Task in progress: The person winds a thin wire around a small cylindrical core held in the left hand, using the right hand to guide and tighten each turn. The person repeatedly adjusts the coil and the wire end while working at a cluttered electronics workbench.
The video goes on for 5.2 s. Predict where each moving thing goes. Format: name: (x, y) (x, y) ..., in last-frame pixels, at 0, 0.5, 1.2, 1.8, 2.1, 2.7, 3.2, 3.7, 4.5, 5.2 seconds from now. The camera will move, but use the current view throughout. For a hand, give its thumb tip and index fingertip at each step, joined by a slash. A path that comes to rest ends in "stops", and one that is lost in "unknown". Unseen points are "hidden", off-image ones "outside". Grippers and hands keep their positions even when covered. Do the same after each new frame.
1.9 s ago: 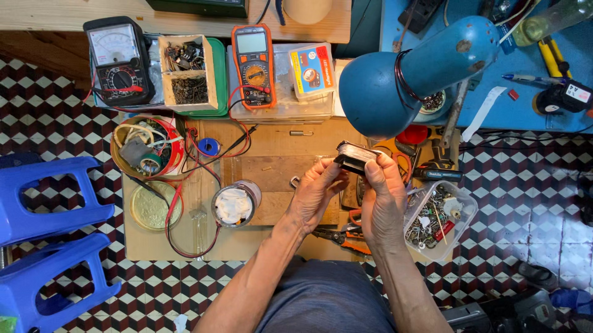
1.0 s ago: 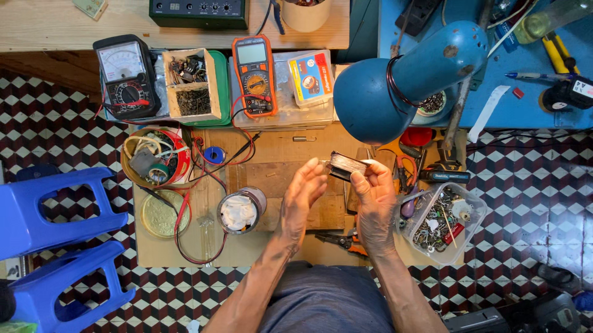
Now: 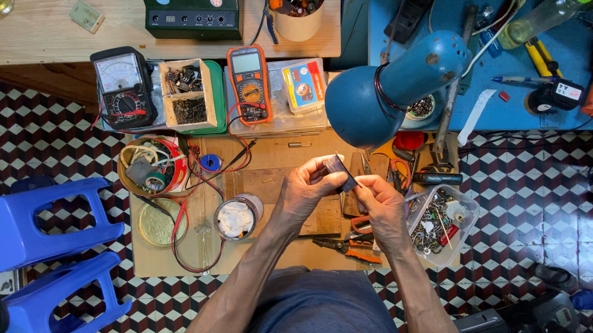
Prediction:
black bobbin wound with copper wire: (339, 173) (344, 171) (353, 172) (353, 170) (353, 169) (321, 197) (318, 225) (317, 220) (315, 195) (302, 199)
left hand: (340, 176)/(340, 160) (341, 166)/(344, 158) (352, 169)/(353, 158) (352, 168)/(354, 157) (353, 168)/(351, 152) (325, 205)/(323, 178) (320, 232)/(320, 202) (319, 223)/(323, 198) (311, 193)/(315, 181) (307, 204)/(301, 181)
right hand: (356, 187)/(351, 183) (362, 189)/(357, 191) (376, 197)/(372, 201) (373, 195)/(370, 199) (371, 195)/(367, 199) (340, 195)/(340, 203) (333, 197)/(336, 198) (333, 195)/(330, 202) (333, 218)/(329, 221) (319, 225)/(317, 227)

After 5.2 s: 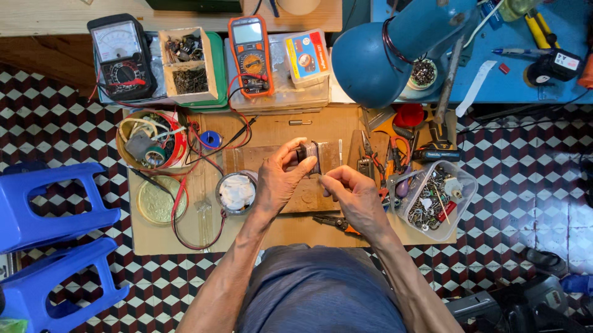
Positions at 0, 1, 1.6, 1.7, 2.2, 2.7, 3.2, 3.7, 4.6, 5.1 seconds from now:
black bobbin wound with copper wire: (309, 156) (285, 204) (287, 204) (286, 204) (292, 205) (293, 206) (295, 205) (302, 191) (310, 167) (306, 158)
small oblong coil of thin wire: (331, 168) (331, 168) (331, 168) (331, 168) (331, 168) (331, 168) (331, 168) (331, 168) (331, 168) (342, 150)
left hand: (314, 160)/(308, 139) (287, 205)/(292, 186) (289, 204)/(299, 191) (289, 204)/(299, 192) (294, 205)/(304, 195) (294, 204)/(305, 193) (294, 209)/(303, 187) (299, 196)/(304, 175) (311, 164)/(311, 153) (306, 155)/(306, 147)
right hand: (327, 180)/(324, 184) (294, 203)/(300, 201) (299, 188)/(305, 186) (299, 188)/(304, 185) (306, 187)/(309, 184) (306, 187)/(310, 185) (309, 184)/(308, 187) (310, 182)/(307, 187) (342, 173)/(346, 160) (321, 169)/(328, 162)

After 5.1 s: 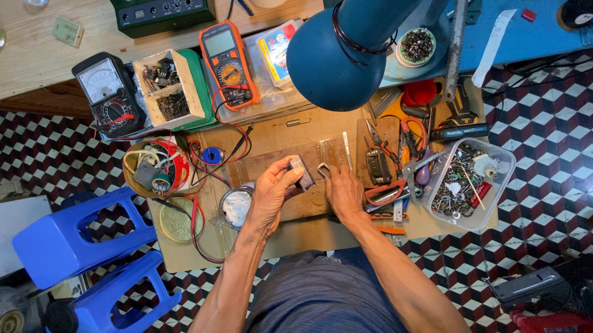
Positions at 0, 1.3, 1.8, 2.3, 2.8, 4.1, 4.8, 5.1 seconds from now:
black bobbin wound with copper wire: (299, 173) (284, 157) (285, 163) (279, 160) (263, 158) (275, 189) (279, 198) (288, 207)
small oblong coil of thin wire: (325, 171) (326, 169) (333, 171) (331, 171) (328, 167) (312, 169) stops
left hand: (297, 171)/(299, 159) (278, 153)/(280, 140) (280, 163)/(282, 148) (269, 160)/(272, 143) (253, 158)/(256, 137) (276, 190)/(275, 176) (280, 201)/(277, 183) (290, 211)/(287, 192)
right hand: (324, 177)/(330, 168) (326, 176)/(327, 162) (330, 177)/(334, 166) (339, 178)/(335, 162) (332, 177)/(337, 164) (322, 171)/(322, 165) (314, 163)/(317, 158) (315, 157)/(316, 158)

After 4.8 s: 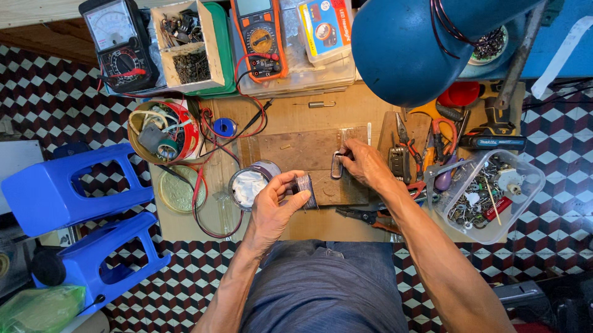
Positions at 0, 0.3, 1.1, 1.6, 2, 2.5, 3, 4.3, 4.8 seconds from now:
black bobbin wound with copper wire: (305, 191) (313, 202) (305, 211) (292, 227) (284, 195) (301, 138) (317, 137) (326, 165) (328, 190)
small oblong coil of thin wire: (337, 165) (336, 162) (332, 160) (330, 160) (321, 176) stops
left hand: (307, 195)/(303, 174) (316, 207)/(313, 185) (308, 215)/(306, 195) (294, 232)/(291, 206) (272, 195)/(281, 174) (291, 134)/(298, 130) (307, 133)/(314, 128) (330, 170)/(325, 139) (326, 193)/(328, 162)
right hand: (340, 156)/(343, 151) (342, 150)/(343, 151) (340, 149)/(343, 152) (339, 149)/(341, 153) (326, 172)/(316, 160) (344, 179)/(342, 178) (352, 181)/(350, 185) (346, 191)/(348, 193) (341, 166)/(343, 162)

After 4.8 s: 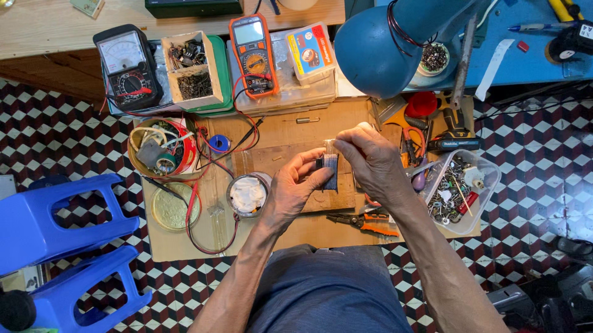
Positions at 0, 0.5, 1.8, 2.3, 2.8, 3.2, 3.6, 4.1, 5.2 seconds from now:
black bobbin wound with copper wire: (327, 171) (328, 175) (329, 163) (318, 155) (317, 155) (316, 155) (315, 155) (314, 154) (321, 170)
left hand: (326, 171)/(325, 150) (328, 177)/(326, 152) (324, 161)/(322, 148) (313, 152)/(310, 140) (314, 154)/(310, 138) (313, 153)/(308, 138) (313, 153)/(307, 138) (311, 152)/(305, 137) (324, 175)/(316, 152)
right hand: (338, 144)/(339, 142) (339, 148)/(340, 147) (342, 169)/(336, 175) (339, 188)/(335, 190) (340, 187)/(338, 191) (339, 189)/(337, 193) (339, 190)/(337, 194) (341, 190)/(338, 195) (336, 168)/(338, 170)

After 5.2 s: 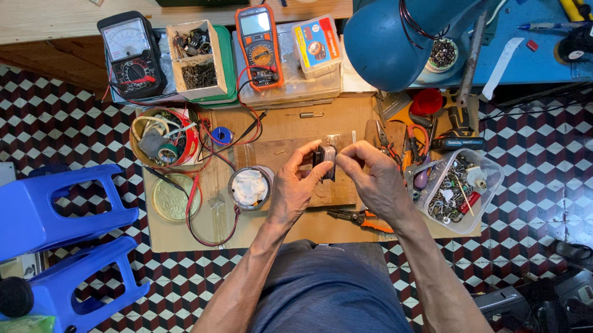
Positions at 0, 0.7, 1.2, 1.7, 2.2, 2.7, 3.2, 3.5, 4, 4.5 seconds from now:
black bobbin wound with copper wire: (325, 162) (325, 174) (327, 176) (331, 176) (332, 167) (331, 162) (327, 155) (325, 154) (321, 154) (325, 178)
left hand: (328, 167)/(321, 144) (327, 177)/(323, 153) (328, 179)/(325, 155) (331, 177)/(329, 155) (327, 166)/(328, 148) (327, 159)/(326, 145) (323, 152)/(319, 137) (322, 151)/(319, 137) (323, 158)/(313, 138) (328, 182)/(323, 159)
right hand: (340, 160)/(342, 162) (335, 147)/(337, 146) (336, 148)/(336, 148) (339, 151)/(339, 161) (344, 163)/(340, 170) (345, 181)/(339, 184) (343, 182)/(339, 187) (343, 182)/(338, 186) (337, 181)/(334, 186) (336, 147)/(340, 150)

